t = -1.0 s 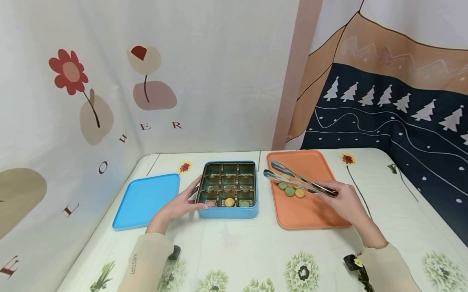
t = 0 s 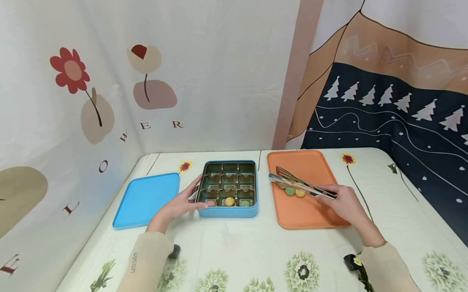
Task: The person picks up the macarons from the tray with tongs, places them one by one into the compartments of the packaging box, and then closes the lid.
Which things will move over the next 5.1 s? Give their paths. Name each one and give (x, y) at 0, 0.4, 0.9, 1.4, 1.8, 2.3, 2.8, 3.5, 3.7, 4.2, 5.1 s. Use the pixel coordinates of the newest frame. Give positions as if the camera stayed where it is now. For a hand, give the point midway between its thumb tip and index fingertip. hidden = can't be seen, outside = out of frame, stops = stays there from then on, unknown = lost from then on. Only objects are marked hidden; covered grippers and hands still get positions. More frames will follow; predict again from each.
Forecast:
metal tongs: (303, 184) (303, 184) (303, 185) (305, 183) (304, 181) (299, 178) (290, 178) (281, 182) (288, 182) (309, 186) (337, 204)
pink macaron: hidden hidden (278, 177) (280, 173) (278, 171) (271, 169) (261, 169) (247, 187) stops
right hand: (311, 192) (311, 193) (311, 193) (314, 191) (313, 189) (308, 187) (297, 186) (288, 191) (294, 190) (318, 195) (343, 213)

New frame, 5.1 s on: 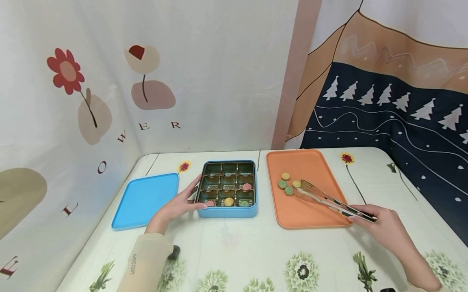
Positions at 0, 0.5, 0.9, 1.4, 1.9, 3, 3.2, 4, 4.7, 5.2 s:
metal tongs: (336, 204) (335, 205) (335, 206) (334, 206) (331, 203) (306, 190) (298, 187) (270, 182) (261, 185) (259, 185)
yellow macaron: (300, 193) (300, 193) (301, 192) (301, 192) (298, 190) (273, 178) (266, 176) (240, 173) (233, 178) (231, 178)
right hand: (343, 213) (344, 216) (343, 217) (342, 217) (341, 214) (314, 198) (307, 195) (278, 190) (268, 193) (267, 193)

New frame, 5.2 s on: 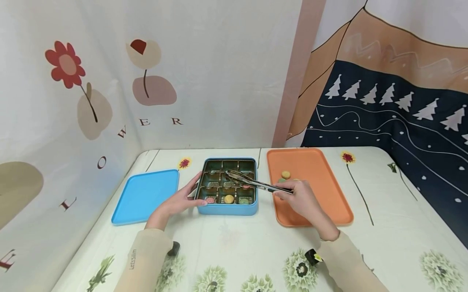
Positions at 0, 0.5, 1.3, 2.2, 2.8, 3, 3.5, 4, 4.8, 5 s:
metal tongs: (260, 183) (260, 183) (271, 177) (293, 180) (304, 186) (307, 186) (313, 192) (319, 196) (322, 199) (322, 200)
yellow macaron: (232, 176) (231, 177) (230, 186) stops
right hand: (267, 191) (268, 191) (279, 187) (299, 189) (311, 194) (314, 196) (320, 199) (326, 206) (329, 209) (330, 210)

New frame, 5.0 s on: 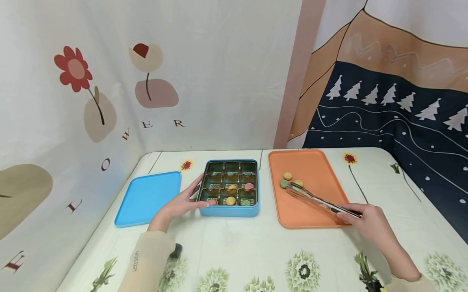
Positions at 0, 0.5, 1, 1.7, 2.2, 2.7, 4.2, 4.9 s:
metal tongs: (324, 201) (324, 200) (321, 197) (313, 190) (298, 184) (282, 181) (244, 182) (260, 178)
green macaron: (292, 190) (292, 189) (289, 185) (281, 179) (266, 174) (252, 171) (214, 187) (214, 187)
right hand: (332, 211) (332, 209) (330, 206) (321, 198) (306, 192) (289, 189) (252, 189) (268, 186)

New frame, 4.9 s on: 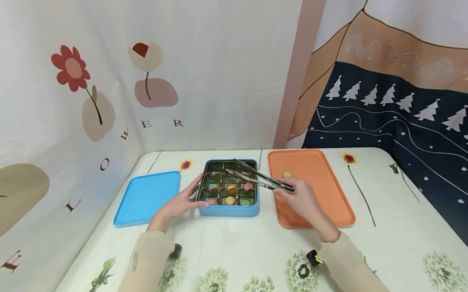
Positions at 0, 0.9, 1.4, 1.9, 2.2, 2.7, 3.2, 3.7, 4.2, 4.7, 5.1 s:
metal tongs: (260, 178) (306, 178) (322, 183) (329, 192) (331, 196) (331, 197) (331, 196) (329, 190) (321, 183) (307, 178) (294, 175)
yellow macaron: (298, 184) (298, 184) (298, 184) (298, 184) (298, 184) (298, 184) (301, 182) (299, 175) (292, 169) (278, 164) (267, 162)
right hand: (267, 186) (313, 188) (329, 192) (336, 201) (338, 204) (338, 206) (339, 205) (337, 199) (330, 193) (315, 188) (302, 185)

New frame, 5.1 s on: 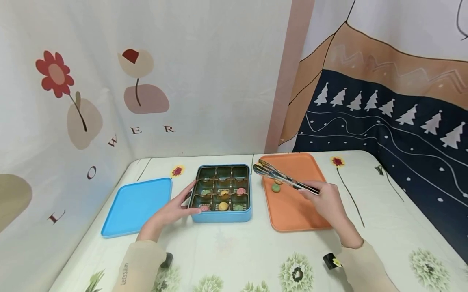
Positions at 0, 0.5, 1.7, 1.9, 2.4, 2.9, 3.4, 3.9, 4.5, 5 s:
metal tongs: (287, 178) (275, 179) (268, 179) (271, 179) (276, 178) (284, 180) (292, 183) (297, 186) (301, 190) (303, 192)
yellow macaron: (260, 166) (248, 167) (238, 178) stops
right hand: (294, 188) (281, 186) (275, 188) (275, 187) (280, 187) (289, 188) (299, 193) (305, 195) (310, 198) (311, 201)

